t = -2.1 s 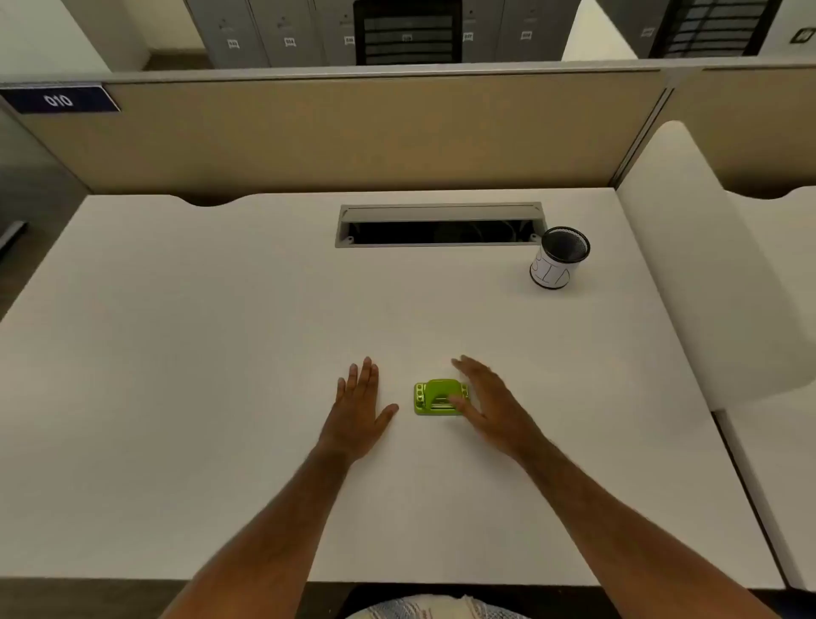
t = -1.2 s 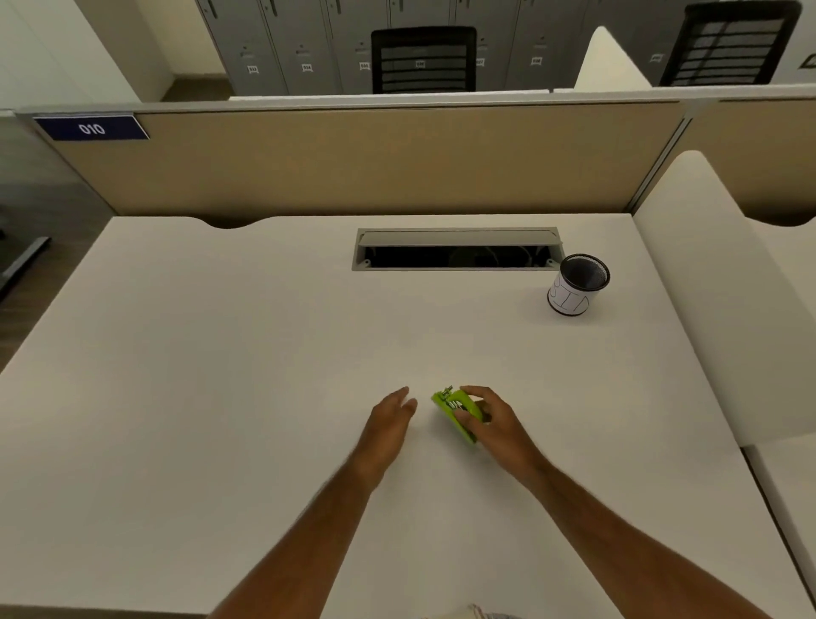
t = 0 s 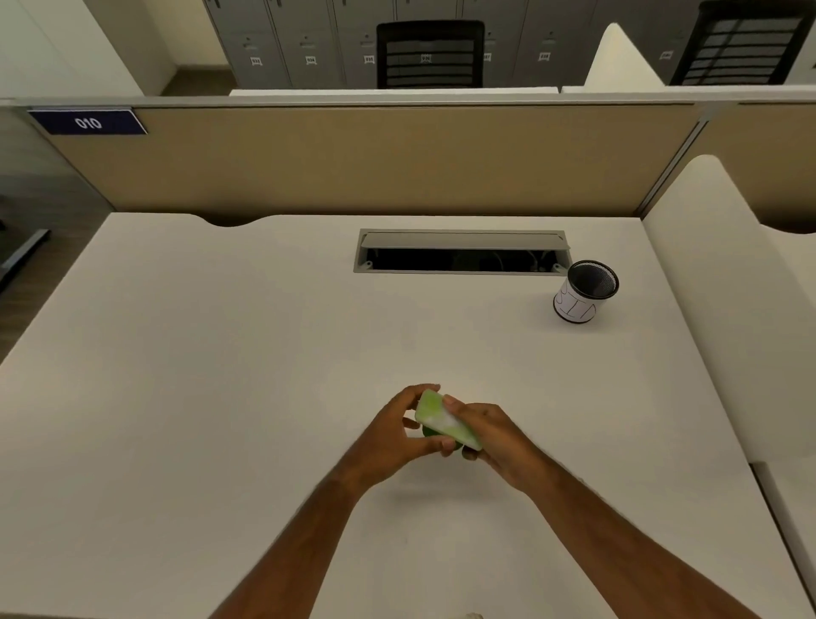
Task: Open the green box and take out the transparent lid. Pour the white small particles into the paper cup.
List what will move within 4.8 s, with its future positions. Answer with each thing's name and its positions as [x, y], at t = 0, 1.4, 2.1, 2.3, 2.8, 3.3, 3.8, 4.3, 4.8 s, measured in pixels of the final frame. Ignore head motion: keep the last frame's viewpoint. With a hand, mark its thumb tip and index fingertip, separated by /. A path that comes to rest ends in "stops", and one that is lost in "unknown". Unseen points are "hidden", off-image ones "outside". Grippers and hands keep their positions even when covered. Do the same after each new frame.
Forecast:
green hole punch box: [446, 425] [433, 416] [433, 408] [435, 410] [443, 411] [441, 412] [440, 413] [453, 419] [456, 418]
transparent plastic lid: [447, 420] [442, 411] [444, 402] [457, 394] [498, 386] [494, 422] [491, 428] hidden hidden
white paper bits: hidden hidden hidden hidden [440, 411] [440, 412] [439, 413] [453, 420] [472, 431]
left hand: [455, 441]/[439, 388] [432, 421]/[441, 409] [432, 413]/[437, 398] [432, 413]/[437, 397] [428, 418]/[432, 397] [424, 426]/[430, 402] [424, 423]/[429, 401] [441, 422]/[452, 400] [450, 413]/[461, 400]
right hand: [449, 393]/[433, 421] [422, 415]/[422, 387] [423, 411]/[427, 370] [437, 396]/[435, 364] [506, 356]/[481, 358] [500, 414]/[498, 409] [495, 417]/[502, 395] [490, 380]/[448, 386] [478, 389]/[450, 389]

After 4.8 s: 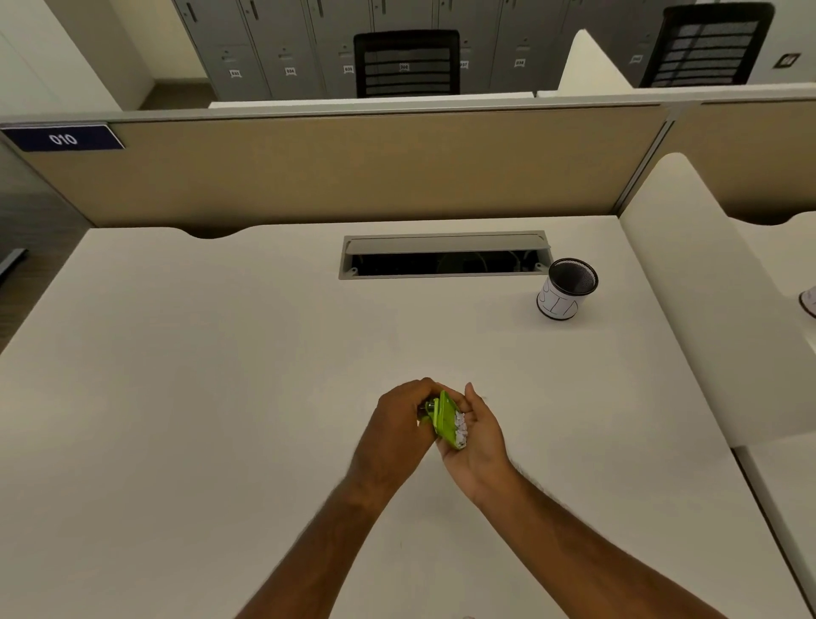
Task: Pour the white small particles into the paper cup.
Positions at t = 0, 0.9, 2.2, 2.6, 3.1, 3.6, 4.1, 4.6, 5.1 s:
green hole punch box: [444, 419] [457, 419] [410, 380] [418, 373] [436, 349] [445, 338] [443, 341] stops
white paper bits: [460, 430] hidden [466, 415] [507, 387] [570, 306] [603, 253] [597, 257] [580, 273] [568, 285]
left hand: [438, 413]/[449, 400] [437, 413]/[454, 405] [405, 388]/[402, 364] [414, 388]/[415, 360] [429, 362]/[432, 337] [438, 350]/[439, 327] [436, 352]/[437, 329] stops
right hand: [465, 388]/[438, 390] [449, 395]/[435, 400] [468, 376]/[442, 377] [511, 353]/[498, 361] [576, 279]/[572, 287] [623, 225]/[595, 234] [623, 220]/[579, 236] [624, 217]/[567, 234] [614, 215]/[571, 221]

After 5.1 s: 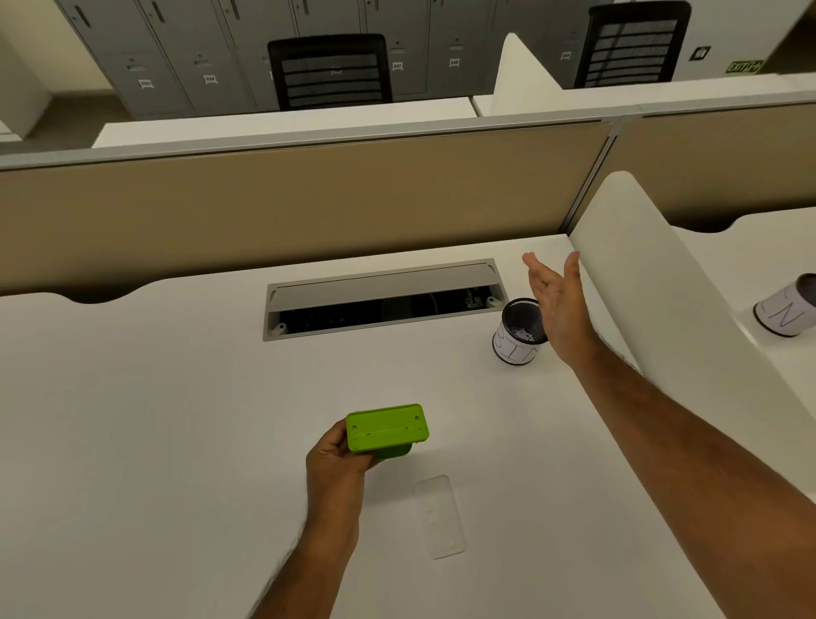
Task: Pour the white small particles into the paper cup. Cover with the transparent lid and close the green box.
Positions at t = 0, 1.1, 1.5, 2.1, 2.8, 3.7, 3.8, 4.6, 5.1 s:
green hole punch box: [386, 430] [369, 481] [361, 520] [352, 555] [348, 572] [350, 576] [354, 573] [385, 579] [388, 571]
transparent plastic lid: [440, 516] [440, 516] [440, 516] [419, 499] [332, 561] [341, 557] [346, 554] hidden hidden
left hand: [377, 447]/[377, 417] [360, 500]/[360, 467] [354, 545]/[355, 506] [344, 577]/[343, 539] [349, 586]/[349, 547] [350, 571]/[349, 548] [355, 570]/[357, 543] [385, 604]/[359, 556] [387, 596]/[359, 565]
right hand: [567, 256]/[520, 259] [471, 406]/[469, 407] [430, 491]/[454, 482] [427, 503]/[435, 519] [351, 569]/[323, 536] [389, 582]/[343, 539] [385, 579]/[347, 536] [387, 562]/[388, 565] [400, 562]/[401, 542]

